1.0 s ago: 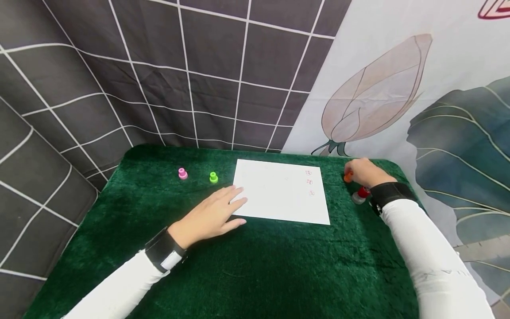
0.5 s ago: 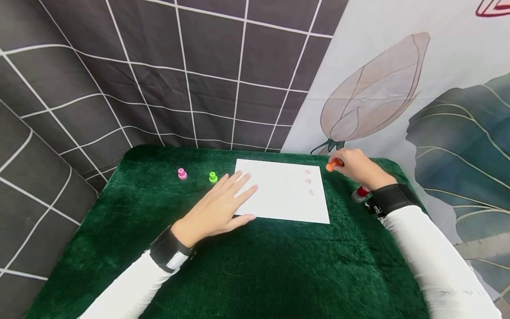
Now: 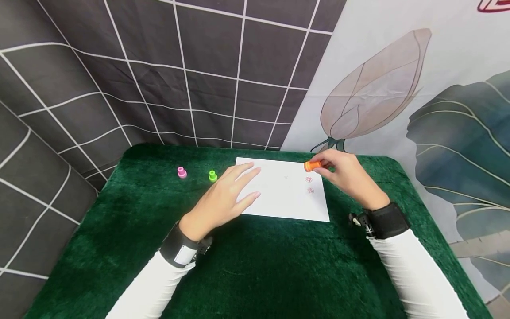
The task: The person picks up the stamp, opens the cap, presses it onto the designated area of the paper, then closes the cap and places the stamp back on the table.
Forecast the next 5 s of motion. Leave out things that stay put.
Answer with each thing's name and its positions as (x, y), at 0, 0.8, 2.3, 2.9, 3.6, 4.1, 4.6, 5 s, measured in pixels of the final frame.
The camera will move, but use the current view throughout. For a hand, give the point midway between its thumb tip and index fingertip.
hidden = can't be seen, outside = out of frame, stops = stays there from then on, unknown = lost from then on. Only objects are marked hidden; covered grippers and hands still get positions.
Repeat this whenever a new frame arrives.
small orange stamp: (313, 165) (289, 181) (286, 186) (299, 180) (292, 186) (290, 195) (289, 198) (288, 199)
small orange stamp cap: (307, 167) (280, 180) (277, 184) (256, 173) (247, 171) stops
left hand: (263, 183) (284, 181) (282, 185) (261, 173) (253, 172) stops
right hand: (318, 168) (295, 184) (291, 187) (303, 183) (296, 189) (294, 197) stops

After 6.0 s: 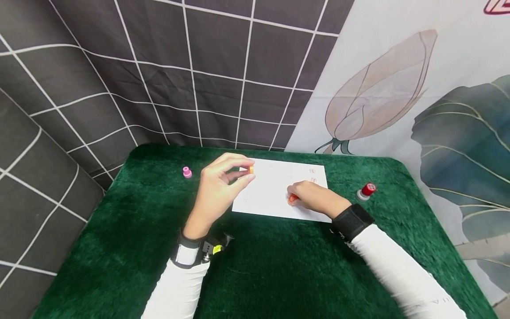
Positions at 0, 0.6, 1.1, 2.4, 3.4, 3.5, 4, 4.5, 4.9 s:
small orange stamp: (292, 198) (300, 176) (291, 178) (282, 183) (270, 186) (263, 184) (205, 183) (185, 192) (182, 197)
small orange stamp cap: (251, 170) (257, 172) (267, 178) (273, 183) (264, 186) (257, 184) hidden hidden hidden
left hand: (257, 170) (263, 174) (273, 180) (280, 184) (272, 186) (266, 184) (209, 184) (187, 193) (186, 198)
right hand: (296, 201) (302, 179) (295, 181) (284, 186) (276, 191) (278, 189) (306, 186) (330, 184) (342, 178)

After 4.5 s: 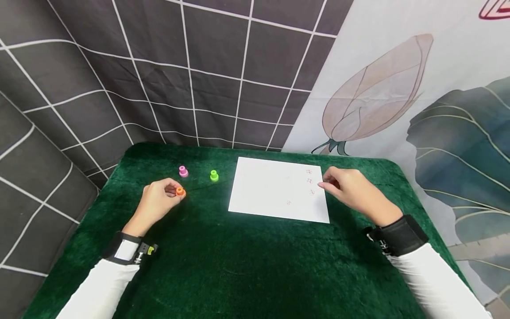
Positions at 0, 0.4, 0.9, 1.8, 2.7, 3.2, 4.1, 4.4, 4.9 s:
red and grey stamp: (364, 191) (364, 191) (364, 191) (362, 192) (347, 178) (320, 171) (299, 179) (297, 180) (295, 182)
grey stamp cap: (359, 197) (359, 197) (359, 197) (358, 198) (338, 181) (305, 170) (282, 177) (280, 179) (278, 180)
left hand: (183, 193) (181, 198) (186, 188) (255, 202) (262, 185) (278, 169) (286, 179) stops
right hand: (326, 184) (338, 179) (354, 172) (362, 191) (350, 180) (324, 173) (301, 181) (299, 182) (298, 185)

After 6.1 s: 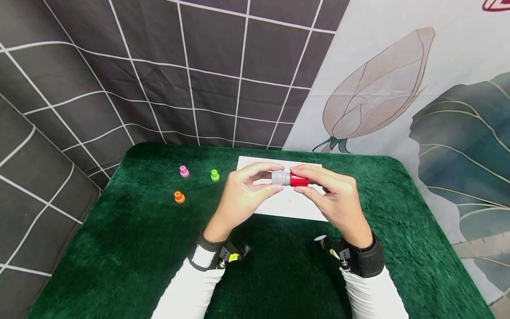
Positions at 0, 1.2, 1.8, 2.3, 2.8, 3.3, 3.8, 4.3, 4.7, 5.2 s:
red and grey stamp: (293, 180) (316, 170) (312, 179) (314, 188) (313, 197) (315, 201) (315, 202) (315, 202) (314, 202) (317, 191)
grey stamp cap: (277, 178) (238, 160) (238, 162) (239, 162) (239, 164) stops
left hand: (285, 179) (245, 160) (244, 161) (245, 162) (245, 163) (246, 164) (245, 164) (248, 165) stops
right hand: (297, 180) (325, 172) (319, 181) (319, 189) (319, 199) (320, 205) (321, 205) (320, 206) (320, 206) (321, 193)

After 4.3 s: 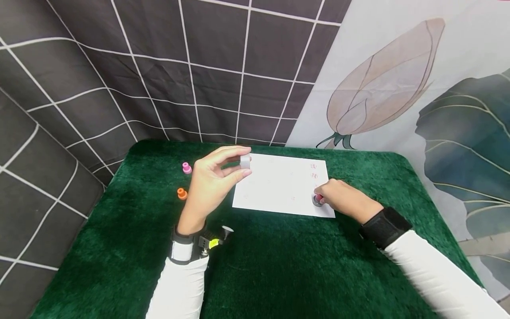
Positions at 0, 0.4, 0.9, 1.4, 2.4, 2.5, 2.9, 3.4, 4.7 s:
red and grey stamp: (319, 198) (318, 199) (321, 188) (316, 171) (302, 172) (298, 172) (293, 174) (289, 176) (251, 175)
grey stamp cap: (245, 161) (244, 162) (245, 162) (256, 166) (264, 170) (266, 170) (271, 174) (274, 176) (239, 179)
left hand: (251, 162) (251, 162) (252, 163) (263, 167) (271, 170) (273, 171) (278, 175) (283, 177) (253, 178)
right hand: (324, 202) (324, 203) (325, 190) (322, 171) (309, 174) (307, 174) (300, 175) (294, 177) (290, 176)

